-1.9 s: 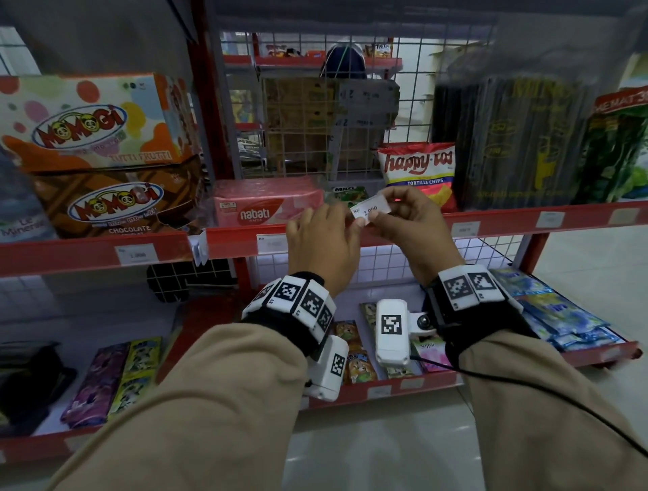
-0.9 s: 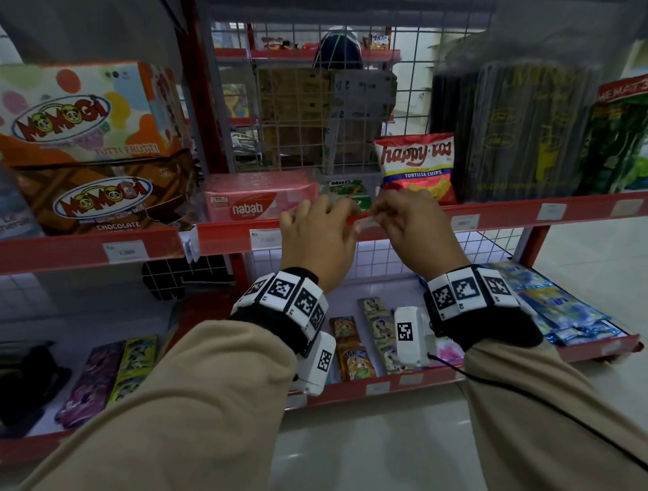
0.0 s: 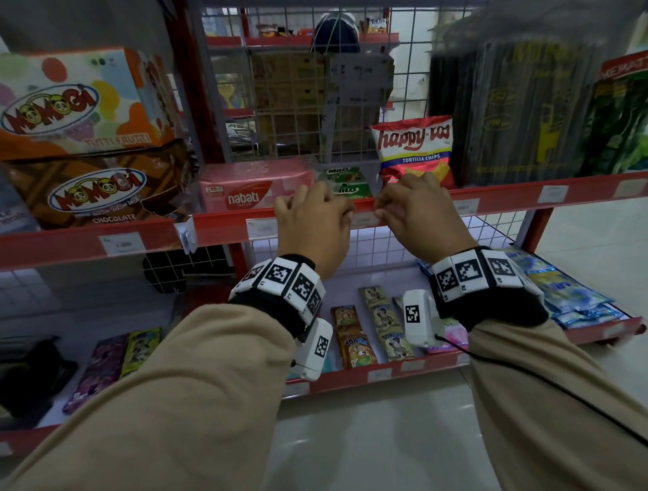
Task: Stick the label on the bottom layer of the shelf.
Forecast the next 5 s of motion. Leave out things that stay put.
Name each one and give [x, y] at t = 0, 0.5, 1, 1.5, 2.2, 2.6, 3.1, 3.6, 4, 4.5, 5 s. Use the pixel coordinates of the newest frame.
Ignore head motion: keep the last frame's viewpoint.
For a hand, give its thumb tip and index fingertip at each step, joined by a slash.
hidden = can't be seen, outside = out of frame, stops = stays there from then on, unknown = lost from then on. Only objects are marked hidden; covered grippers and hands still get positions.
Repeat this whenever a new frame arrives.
small white price label: [297, 389] [297, 389] [297, 389] [297, 389] [297, 389] [297, 389] [297, 389] [297, 389] [295, 390] [294, 374] [296, 383]
left hand: [348, 210]/[349, 205] [331, 277]/[332, 239] [260, 404]/[252, 371] [269, 433]/[233, 387] [254, 436]/[246, 387] [255, 425]/[259, 390] [271, 421]/[281, 379] [272, 429]/[283, 386] [275, 427]/[280, 392] [277, 390]/[272, 384] [273, 398]/[273, 397]
right hand: [377, 211]/[378, 205] [376, 242]/[375, 219] [311, 364]/[306, 351] [294, 396]/[288, 380] [290, 413]/[275, 391] [302, 415]/[285, 389] [307, 406]/[297, 388] [307, 407]/[295, 388] [300, 401]/[298, 390] [288, 385]/[291, 368] [302, 376]/[295, 376]

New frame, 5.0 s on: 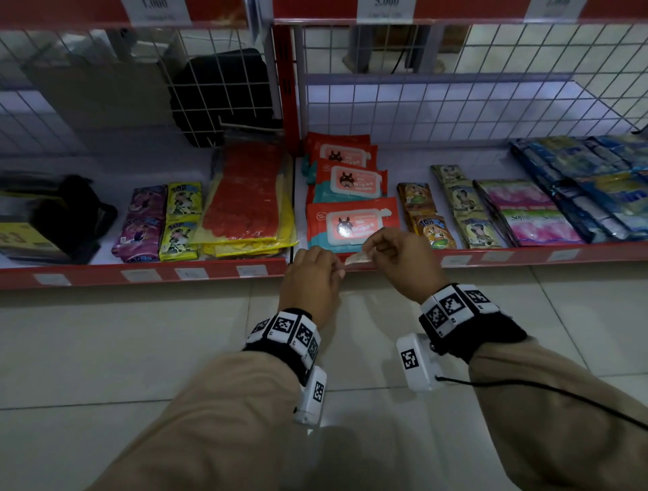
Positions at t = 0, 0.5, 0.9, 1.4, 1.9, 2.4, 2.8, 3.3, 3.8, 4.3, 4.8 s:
left hand: [339, 269]/[337, 268] [345, 276]/[341, 254] [344, 277]/[341, 256] [340, 278]/[341, 259] [338, 279]/[341, 256] [370, 285]/[372, 255] [412, 286]/[420, 253] [415, 285]/[429, 255] [417, 282]/[427, 254] [434, 258]/[425, 248] [432, 266]/[426, 249]
right hand: [375, 250]/[366, 249] [369, 262]/[362, 257] [373, 262]/[369, 258] [379, 264]/[372, 258] [382, 269]/[376, 259] [440, 279]/[437, 262] [463, 273]/[456, 258] [471, 277]/[459, 259] [460, 266]/[459, 258] [452, 261]/[453, 250] [473, 249]/[467, 245]

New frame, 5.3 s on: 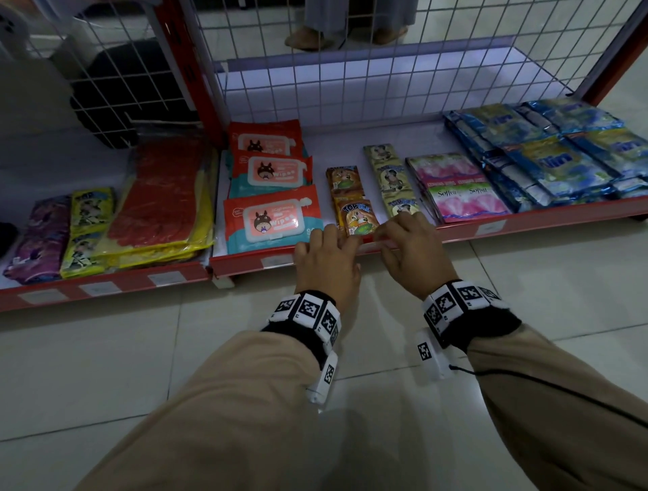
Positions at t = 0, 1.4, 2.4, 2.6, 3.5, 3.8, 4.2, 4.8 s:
small white price label: [421, 238] [421, 238] [421, 238] [421, 238] [421, 238] [421, 238] [439, 237] [436, 238]
left hand: [357, 260]/[353, 237] [347, 260]/[351, 237] [392, 268]/[399, 231] [390, 269]/[398, 235] [394, 262]/[401, 235] stops
right hand: [386, 249]/[381, 240] [393, 251]/[386, 242] [444, 257]/[430, 235] [443, 258]/[430, 235] [448, 245]/[435, 240] [440, 240]/[431, 236] [445, 238]/[441, 233] [444, 244]/[438, 238]

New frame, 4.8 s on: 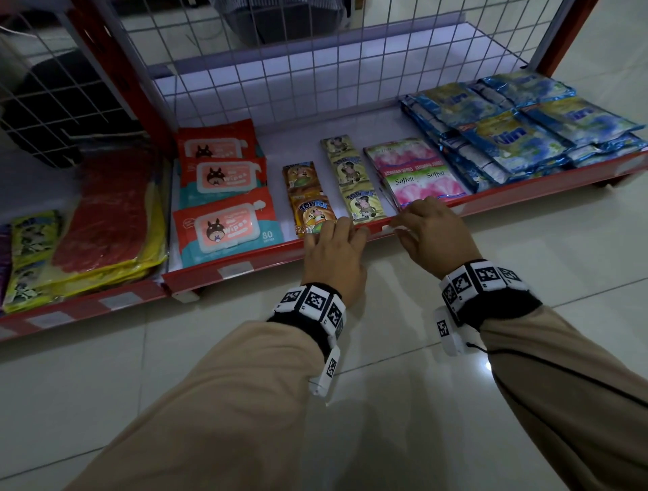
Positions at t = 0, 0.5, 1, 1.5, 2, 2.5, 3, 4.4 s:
small white price label: [391, 229] [395, 228] [389, 230] [391, 218] [375, 220] [373, 227] [374, 221] [379, 233]
left hand: [355, 259]/[361, 231] [356, 258]/[362, 230] [356, 258]/[361, 230] [361, 247]/[361, 230] [362, 229]/[355, 228] [357, 232]/[354, 233] [363, 239]/[356, 218] [364, 244]/[358, 230]
right hand: [403, 233]/[397, 227] [397, 234]/[395, 230] [397, 231]/[397, 229] [392, 218]/[397, 212] [372, 225]/[381, 225] [389, 213]/[389, 202] [392, 219]/[386, 216] [399, 229]/[395, 227]

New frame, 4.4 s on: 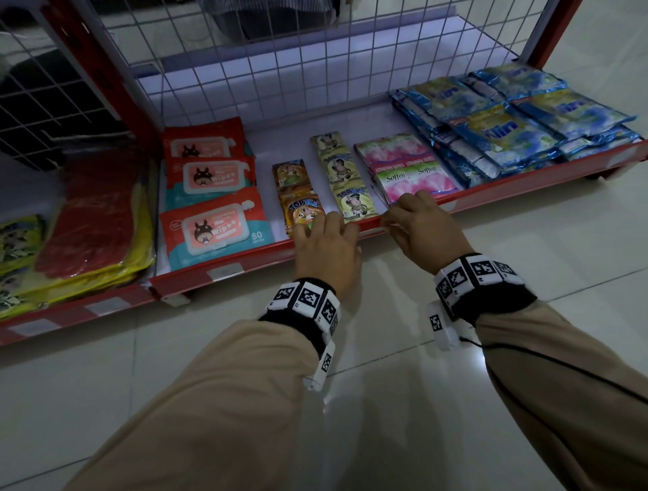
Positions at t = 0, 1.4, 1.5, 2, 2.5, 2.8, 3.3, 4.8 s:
left hand: [355, 242]/[349, 228] [348, 257]/[350, 227] [345, 259]/[349, 227] [336, 228]/[336, 205] outside outside outside outside
right hand: [390, 226]/[387, 225] [401, 239]/[389, 221] [400, 243]/[390, 223] [407, 208]/[402, 177] outside outside outside outside

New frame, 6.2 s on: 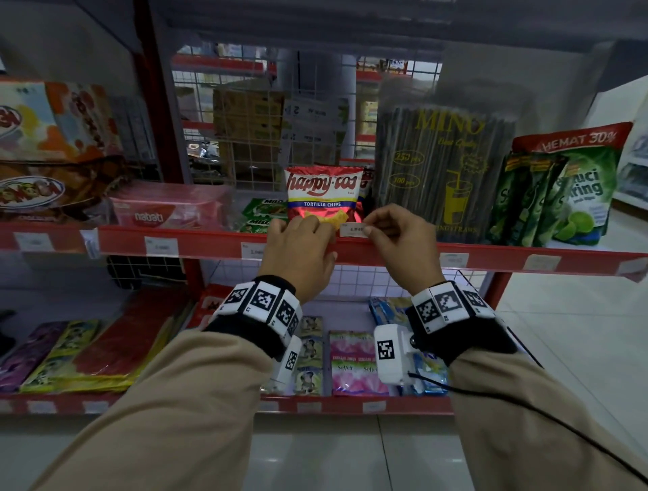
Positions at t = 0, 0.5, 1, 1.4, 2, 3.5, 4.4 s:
white price label: [353, 230] [333, 243] [333, 255] [331, 256] [342, 255] stops
white price label: [454, 260] [454, 260] [454, 260] [454, 260] hidden [456, 246] [456, 242]
left hand: [333, 247]/[327, 236] [318, 243]/[317, 236] [318, 242]/[314, 240] [318, 242]/[313, 242] [342, 246]/[333, 236] [435, 261]/[427, 248] [439, 257]/[434, 238]
right hand: [367, 226]/[365, 224] [344, 239]/[341, 235] [346, 250]/[342, 243] [345, 251]/[344, 248] [401, 253]/[395, 245] [460, 240]/[459, 239] [468, 239]/[462, 237]

